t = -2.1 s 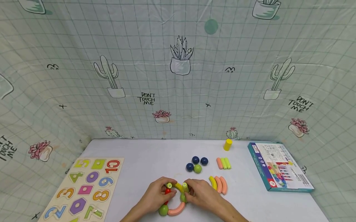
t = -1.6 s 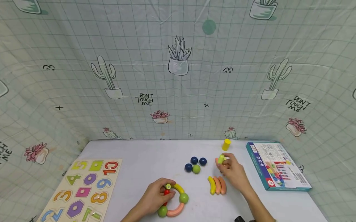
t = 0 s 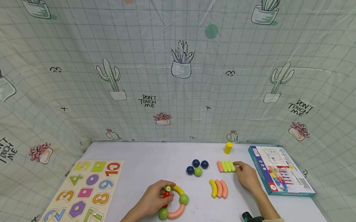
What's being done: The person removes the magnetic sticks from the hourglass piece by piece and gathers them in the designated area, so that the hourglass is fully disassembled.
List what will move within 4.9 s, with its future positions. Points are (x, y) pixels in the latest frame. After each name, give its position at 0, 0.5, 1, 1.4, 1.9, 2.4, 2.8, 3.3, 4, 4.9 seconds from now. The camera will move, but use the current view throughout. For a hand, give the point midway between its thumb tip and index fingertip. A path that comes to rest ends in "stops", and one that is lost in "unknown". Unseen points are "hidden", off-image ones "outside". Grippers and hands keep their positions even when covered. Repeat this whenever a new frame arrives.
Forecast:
short light green magnetic stick: (168, 189) (168, 189) (168, 189) (167, 188) (167, 188) (167, 185) (176, 181) (206, 170) (238, 162) (235, 165)
right hand: (236, 165) (233, 162) (178, 186) (167, 188) (167, 186) (168, 186) (175, 183) (204, 172) (238, 161) (236, 164)

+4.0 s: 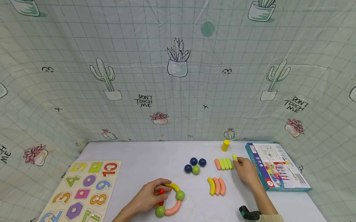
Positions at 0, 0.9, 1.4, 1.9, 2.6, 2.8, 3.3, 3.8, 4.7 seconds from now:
short red magnetic stick: (161, 195) (161, 195) (161, 195) (162, 198) (160, 196) (162, 196) (169, 203) (180, 187) (236, 156)
green magnetic ball: (160, 212) (160, 212) (160, 212) (160, 213) (159, 214) (164, 211) (164, 208) stops
green magnetic ball: (180, 195) (180, 195) (180, 195) (180, 195) (177, 187) (176, 184) stops
curved pink magnetic stick: (174, 209) (174, 209) (174, 209) (174, 209) (175, 200) (176, 198) (177, 192) (175, 201) (176, 199)
curved yellow magnetic stick: (173, 186) (173, 186) (173, 186) (173, 186) (170, 184) (165, 182) stops
dark blue magnetic ball: (162, 184) (162, 184) (162, 184) (162, 184) (157, 184) (154, 186) (153, 188) stops
left hand: (172, 188) (171, 189) (172, 189) (172, 191) (170, 191) (170, 196) (172, 205) stops
right hand: (235, 159) (234, 162) (233, 161) (190, 178) (162, 200) (165, 200) (168, 208) (178, 193) (234, 156)

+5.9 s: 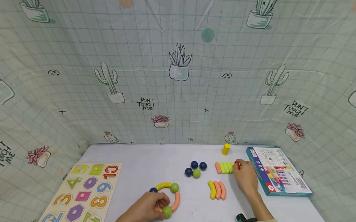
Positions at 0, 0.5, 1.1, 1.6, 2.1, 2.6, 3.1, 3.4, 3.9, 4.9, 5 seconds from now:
green magnetic ball: (167, 212) (173, 209) (170, 210) (166, 210) (167, 210) (170, 212) (185, 189) (189, 188) (188, 181) (188, 177) (188, 177)
curved pink magnetic stick: (177, 202) (179, 194) (177, 197) (179, 198) stops
right hand: (236, 162) (179, 203) (174, 205) (178, 206) (168, 209) (171, 210) (186, 189) (189, 186) (190, 180) (189, 176) (189, 176)

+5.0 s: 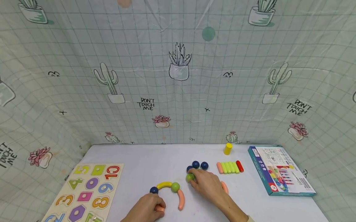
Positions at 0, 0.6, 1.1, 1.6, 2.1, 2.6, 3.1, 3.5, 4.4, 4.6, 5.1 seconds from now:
green magnetic ball: (175, 187) (175, 187) (175, 187) (173, 192) (172, 194) (172, 196) (173, 197) (170, 197) stops
curved pink magnetic stick: (182, 200) (182, 200) (180, 201) (176, 208) (179, 209) (182, 204) (183, 205) (185, 203) (231, 191) stops
curved yellow magnetic stick: (164, 184) (164, 184) (164, 184) (164, 186) (164, 190) (164, 195) (165, 196) (162, 196) stops
curved pink magnetic stick: (160, 209) (159, 209) (157, 208) (155, 211) (152, 214) (153, 217) (152, 218) (150, 218) stops
left hand: (167, 210) (167, 210) (163, 210) (169, 199) (171, 193) (173, 194) (175, 196) (173, 196) (172, 196) (171, 196) (168, 197)
right hand: (190, 176) (192, 176) (182, 192) (176, 207) (177, 206) (179, 197) (178, 198) (181, 198) (228, 183) stops

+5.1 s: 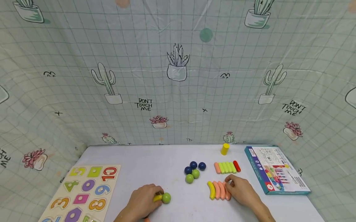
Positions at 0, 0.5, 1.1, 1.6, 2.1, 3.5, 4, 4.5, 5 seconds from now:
green magnetic ball: (166, 198) (170, 200) (177, 205) (181, 206) (184, 198) (182, 178) stops
curved yellow magnetic stick: (157, 197) (162, 198) (165, 201) (166, 201) (166, 201) (165, 202) (166, 202) (168, 203) (171, 203)
left hand: (165, 198) (169, 198) (165, 203) (165, 202) (165, 202) (165, 202) (165, 204) (163, 206) (168, 204)
right hand: (225, 182) (203, 187) (176, 205) (181, 205) (183, 198) (182, 177) (183, 176) (176, 184) (171, 203)

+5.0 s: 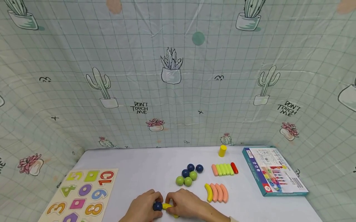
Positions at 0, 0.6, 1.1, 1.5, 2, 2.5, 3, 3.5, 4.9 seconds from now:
curved yellow magnetic stick: (168, 207) (168, 206) (171, 206) (183, 202) (212, 189) (231, 191) (230, 193) hidden (230, 193)
dark blue magnetic ball: (157, 207) (158, 206) (160, 206) (159, 206) (159, 206) (159, 206) (158, 206) (158, 206) (170, 202)
left hand: (164, 207) (164, 207) (166, 208) (166, 208) (166, 208) (166, 208) (165, 208) (164, 206) (176, 201)
right hand: (168, 206) (168, 206) (172, 206) (182, 202) (211, 188) (229, 187) (228, 187) (213, 186) (182, 217)

